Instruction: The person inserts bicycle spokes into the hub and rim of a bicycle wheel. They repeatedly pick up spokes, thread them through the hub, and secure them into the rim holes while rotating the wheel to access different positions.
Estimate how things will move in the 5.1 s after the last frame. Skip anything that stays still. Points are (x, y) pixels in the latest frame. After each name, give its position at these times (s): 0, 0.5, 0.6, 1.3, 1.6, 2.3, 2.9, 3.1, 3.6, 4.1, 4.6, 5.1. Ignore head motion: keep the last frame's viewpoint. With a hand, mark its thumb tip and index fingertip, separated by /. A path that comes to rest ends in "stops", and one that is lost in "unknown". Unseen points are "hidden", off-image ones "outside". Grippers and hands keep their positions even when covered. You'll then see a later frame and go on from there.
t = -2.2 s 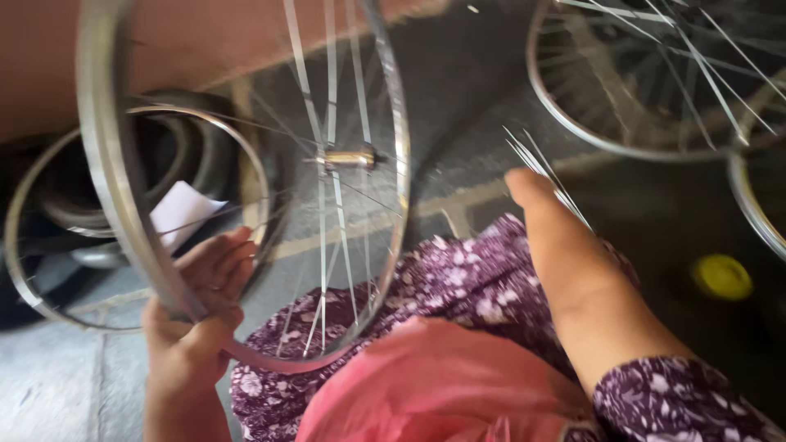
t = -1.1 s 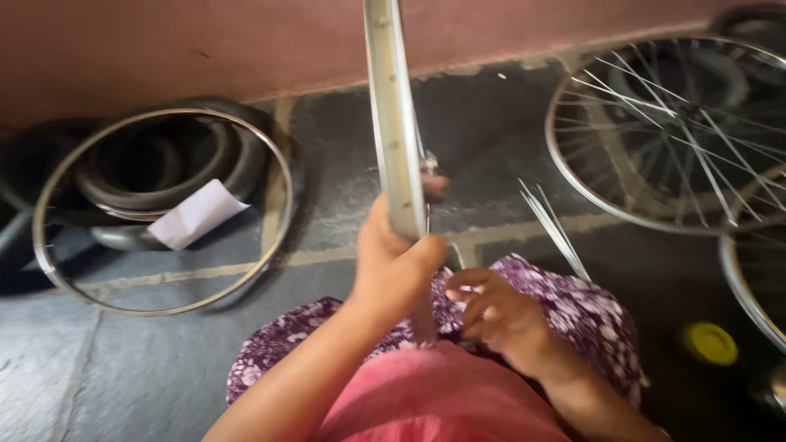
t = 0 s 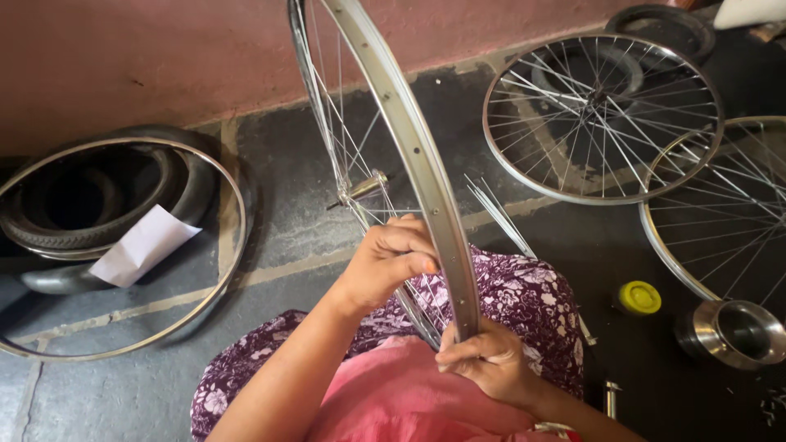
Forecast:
partly laced silver bicycle wheel: (381, 166) (370, 174) (366, 171) (356, 174) (351, 173) (351, 185) (349, 183) (350, 182) (349, 180) (344, 183) (343, 192) (352, 191)
left hand: (434, 267)/(439, 263) (443, 275)/(447, 275) (437, 262)/(443, 260) (433, 258)/(436, 259) (429, 253)/(438, 255) (430, 256)/(436, 256) (433, 247)/(440, 245) (433, 245)/(442, 244) (425, 247)/(438, 242) (427, 240)/(436, 238) (436, 241)/(450, 235) (438, 248)/(455, 242)
right hand: (441, 367)/(441, 361) (443, 374)/(441, 367) (443, 372)/(442, 362) (446, 365)/(445, 358) (445, 361)/(448, 356) (504, 283)/(504, 267) (451, 246)/(454, 235) (451, 246)/(452, 233) (452, 248)/(449, 234) (441, 254)/(435, 240) (461, 268)/(445, 252) (467, 269)/(451, 253)

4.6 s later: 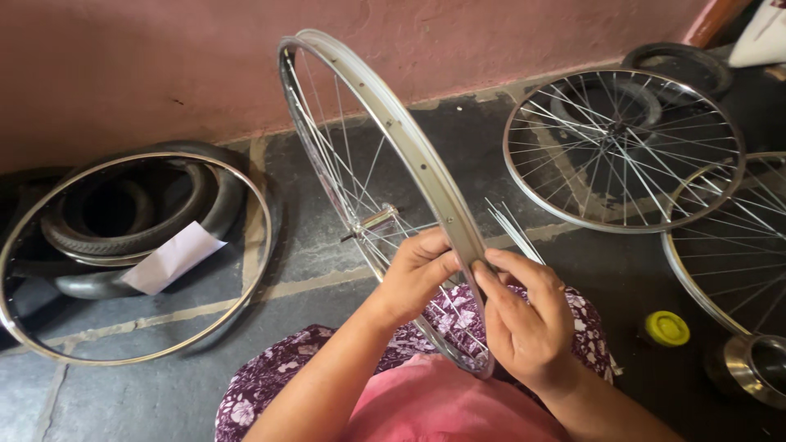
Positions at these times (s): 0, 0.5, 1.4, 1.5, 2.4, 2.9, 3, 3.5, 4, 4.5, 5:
partly laced silver bicycle wheel: (381, 206) (388, 205) (390, 206) (390, 204) (396, 203) (395, 204) (396, 204) (395, 205) (395, 203) (393, 203) (344, 187)
left hand: (466, 256)/(480, 251) (468, 263)/(485, 259) (459, 266)/(461, 262) (461, 279)/(469, 270) (460, 272)/(472, 257) (459, 271)/(470, 267) (459, 271)/(471, 268) (457, 281)/(464, 266) (463, 270)/(474, 277) (459, 267)/(472, 278) (359, 261)/(305, 199)
right hand: (493, 282)/(480, 265) (498, 284)/(483, 267) (503, 300)/(489, 274) (504, 307)/(489, 281) (483, 286)/(480, 268) (472, 286)/(475, 271) (477, 289)/(476, 272) (476, 353)/(525, 322) (475, 352)/(521, 319) (471, 353)/(510, 307) (384, 373)/(385, 309)

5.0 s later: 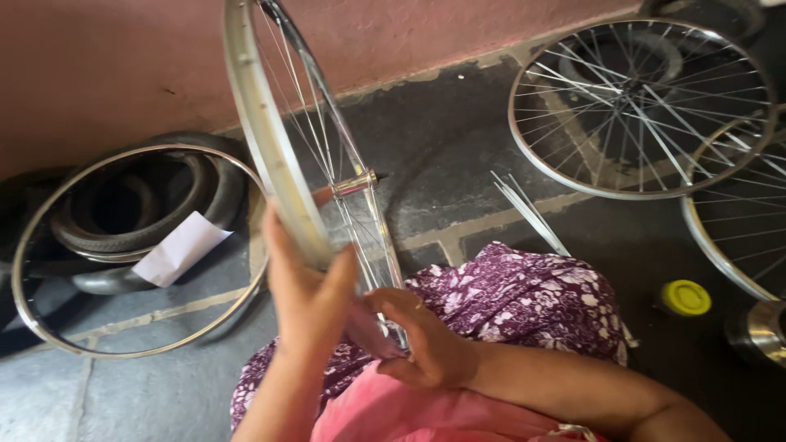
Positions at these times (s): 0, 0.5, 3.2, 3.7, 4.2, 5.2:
partly laced silver bicycle wheel: (325, 172) (303, 167) (329, 183) (328, 191) (322, 189) (297, 182)
left hand: (346, 251)/(283, 189) (303, 326)/(264, 290) (264, 284)/(224, 214) (271, 291)/(222, 219) (272, 292)/(226, 223) (261, 322)/(214, 254)
right hand: (383, 361)/(378, 298) (510, 233)/(508, 216) unknown

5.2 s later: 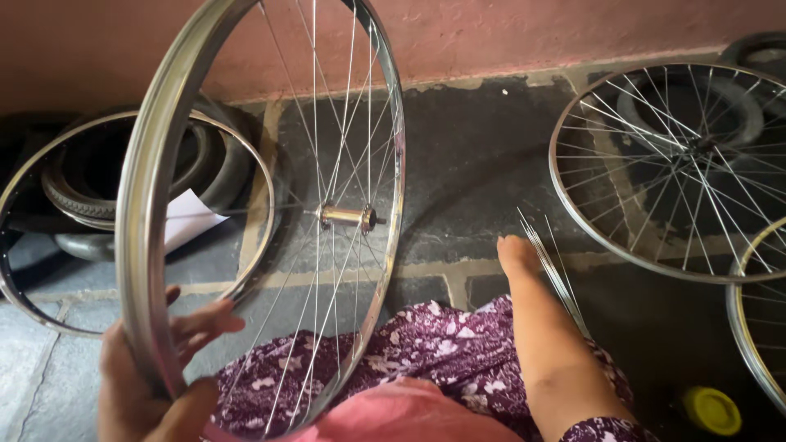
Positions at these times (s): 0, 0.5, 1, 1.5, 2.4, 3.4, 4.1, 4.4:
partly laced silver bicycle wheel: (282, 215) (294, 207) (297, 211) (286, 222) (290, 228) (301, 198) (305, 180) (305, 183)
left hand: (203, 391)/(160, 297) (219, 371)/(179, 297) (192, 376)/(170, 282) (160, 349)/(141, 255) (168, 348)/(149, 263) (168, 259)/(162, 173) (166, 232)/(164, 148) (167, 273)/(155, 176)
right hand: (497, 232)/(506, 242) (484, 242)/(494, 244) (432, 203)/(432, 197) (385, 180)/(386, 181) (290, 366)/(270, 366) (360, 342)/(358, 339) (546, 275)/(550, 267) (544, 265)/(546, 266)

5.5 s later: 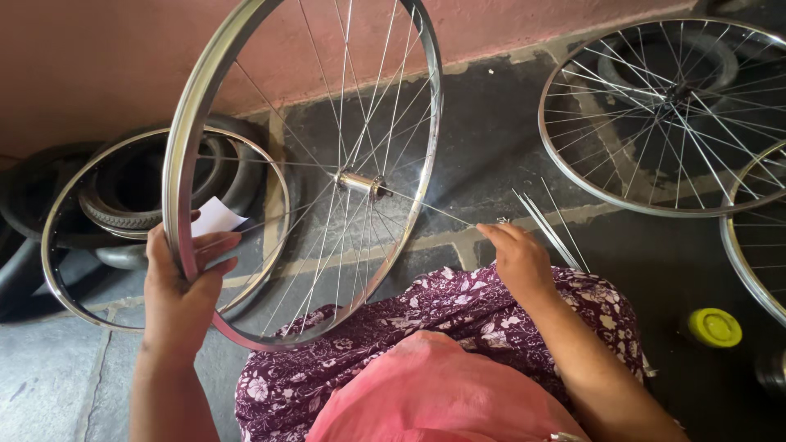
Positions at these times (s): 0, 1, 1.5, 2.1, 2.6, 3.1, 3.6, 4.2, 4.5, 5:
partly laced silver bicycle wheel: (317, 172) (325, 174) (319, 176) (329, 180) (334, 180) (329, 179) (321, 182) (319, 182) stops
thin steel spoke: (424, 204) (385, 184) (395, 182) (314, 187) (313, 188) (290, 178) (275, 154) (291, 156) (295, 167) hidden
left hand: (212, 271)/(189, 215) (239, 281)/(215, 223) (241, 283)/(211, 225) (216, 252)/(254, 226) (290, 187)/(290, 184) (230, 171)/(229, 170) (277, 121)/(221, 138) (253, 116)/(262, 112) (234, 132)/(251, 120) (206, 314)/(243, 268)
right hand: (500, 241)/(482, 223) (450, 194)/(435, 186) (461, 194)/(446, 187) (372, 193)/(372, 181) (372, 196)/(369, 171) (367, 199)/(385, 162) (362, 200)/(378, 175) (361, 200)/(374, 165) (360, 196)/(363, 177) (375, 191)/(368, 187)

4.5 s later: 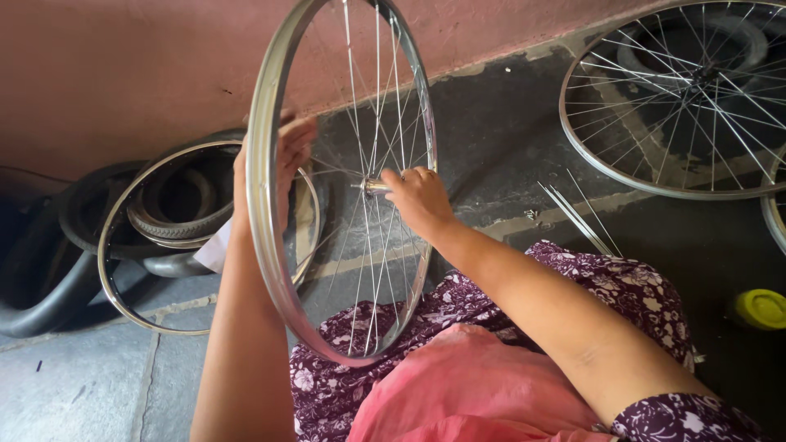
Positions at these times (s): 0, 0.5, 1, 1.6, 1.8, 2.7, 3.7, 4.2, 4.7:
partly laced silver bicycle wheel: (350, 182) (348, 185) (358, 182) (363, 186) (358, 185) (320, 176) (357, 133) (389, 151) (435, 179)
left hand: (275, 136)/(288, 125) (257, 303)/(285, 263) (324, 317)/(315, 273) (327, 324)/(322, 279) (322, 322)/(315, 274) (258, 248)/(251, 229) (290, 119)/(288, 104) (396, 155)/(390, 140) (488, 245)/(502, 228)
right hand: (387, 194)/(390, 175) (401, 188)/(395, 185) (368, 212)/(365, 201) (305, 303)/(303, 254) (311, 275)/(324, 241) (476, 220)/(464, 201) (540, 208)/(541, 210) (476, 297)/(471, 285) (518, 364)/(515, 356)

